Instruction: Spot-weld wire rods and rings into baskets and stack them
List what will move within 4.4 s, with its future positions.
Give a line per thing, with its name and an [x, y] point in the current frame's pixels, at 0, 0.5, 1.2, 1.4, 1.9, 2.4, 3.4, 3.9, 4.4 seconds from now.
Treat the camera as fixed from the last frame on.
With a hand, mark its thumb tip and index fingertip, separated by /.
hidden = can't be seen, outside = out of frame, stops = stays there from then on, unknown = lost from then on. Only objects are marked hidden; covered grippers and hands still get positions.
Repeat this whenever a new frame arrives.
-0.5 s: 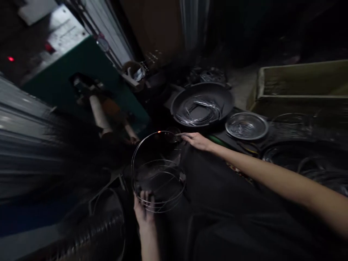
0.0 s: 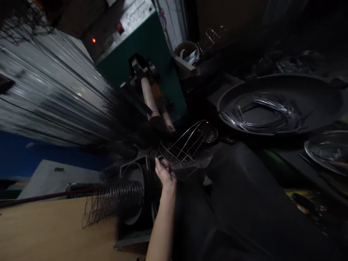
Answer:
round wire basket: [181, 154] [169, 153] [164, 154] [165, 154] [162, 156] [161, 154] [184, 168] [184, 157] [170, 157]
left hand: [156, 157]/[161, 158] [150, 158]/[157, 156] [147, 159]/[155, 162] [147, 158]/[155, 162] [144, 156]/[152, 159] [141, 154]/[148, 154] [165, 166]/[166, 166] [162, 156]/[166, 157] [153, 161]/[159, 160]

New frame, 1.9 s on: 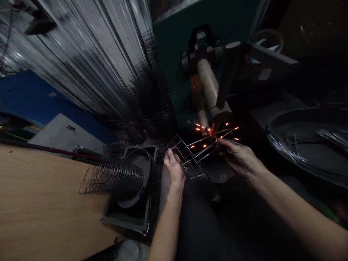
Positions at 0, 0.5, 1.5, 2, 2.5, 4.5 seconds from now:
round wire basket: [192, 156] [192, 153] [208, 178] [214, 166] [201, 160] hidden
left hand: [170, 148]/[175, 154] [166, 144]/[172, 147] [183, 166]/[185, 166] [190, 155]/[192, 158] [181, 158]/[184, 158] unknown
right hand: [215, 139]/[219, 139] [221, 144]/[224, 145] [251, 201]/[238, 193] outside [333, 181]/[334, 189] unknown

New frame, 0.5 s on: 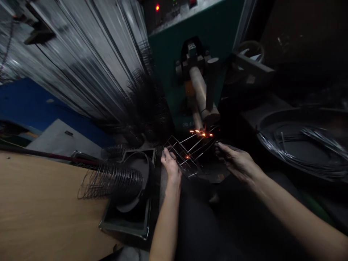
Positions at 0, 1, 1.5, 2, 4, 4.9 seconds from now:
round wire basket: [189, 153] [204, 176] [210, 165] [197, 160] hidden [192, 156]
left hand: [164, 145]/[170, 148] [181, 166]/[183, 166] [187, 155]/[189, 158] [178, 158]/[181, 158] unknown
right hand: [214, 143]/[218, 145] [244, 196]/[233, 190] outside [315, 174]/[317, 182] unknown

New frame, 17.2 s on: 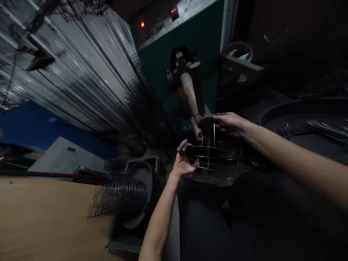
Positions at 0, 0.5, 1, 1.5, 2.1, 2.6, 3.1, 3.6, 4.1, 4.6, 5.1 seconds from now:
round wire basket: [212, 156] [286, 245] [254, 235] [257, 236] [251, 233] [250, 220] [217, 164] [212, 152] [213, 151] [211, 152] [207, 153]
bent wire rod: [208, 145] [238, 157] hidden hidden [242, 181] [236, 179] [214, 140] hidden hidden hidden hidden
bent wire rod: [214, 134] [253, 165] [235, 173] [240, 175] [246, 184] [243, 177] [221, 132] hidden hidden hidden hidden
left hand: [199, 161]/[188, 142] [225, 200]/[214, 174] [256, 179]/[254, 176] [246, 179]/[242, 176] [237, 198]/[233, 188] [236, 225]/[227, 193] [213, 169]/[199, 156] [208, 157]/[192, 144] [205, 155]/[191, 141] [199, 156]/[187, 145] [197, 153]/[181, 142]
right hand: [209, 120]/[211, 121] [307, 179]/[285, 169] [217, 153]/[207, 148] [232, 160]/[219, 145] [241, 217]/[245, 217] [228, 188]/[235, 187] [204, 137]/[211, 135] [205, 131]/[208, 128] [203, 129]/[207, 128] [203, 129]/[209, 127] [202, 132]/[205, 126]

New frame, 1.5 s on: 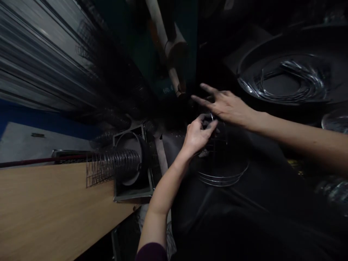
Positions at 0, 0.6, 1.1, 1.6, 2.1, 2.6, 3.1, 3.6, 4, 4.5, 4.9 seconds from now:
round wire basket: [222, 161] [216, 160] [218, 152] [193, 114] [188, 104] [189, 103] [188, 104] [184, 106] [184, 108] [195, 117] [212, 124]
bent wire rod: hidden [213, 126] [210, 126] [190, 89] hidden hidden hidden hidden hidden hidden hidden
bent wire rod: [212, 118] [216, 124] [215, 120] [196, 76] hidden hidden hidden hidden hidden [206, 72] [214, 100]
left hand: [217, 119]/[214, 119] [208, 137]/[206, 131] [208, 159]/[202, 138] [190, 119]/[175, 108] [186, 110]/[169, 98] [183, 109]/[166, 96] [177, 112]/[164, 101] [175, 109]/[157, 99] [173, 108]/[155, 97] [186, 137]/[181, 115] [202, 117]/[204, 127]
right hand: [207, 107]/[195, 94] [210, 150]/[214, 150] [203, 132]/[208, 131] [179, 86]/[187, 84] [181, 81]/[184, 76] [179, 80]/[183, 77] [178, 77]/[184, 75] [178, 82]/[180, 75] unknown

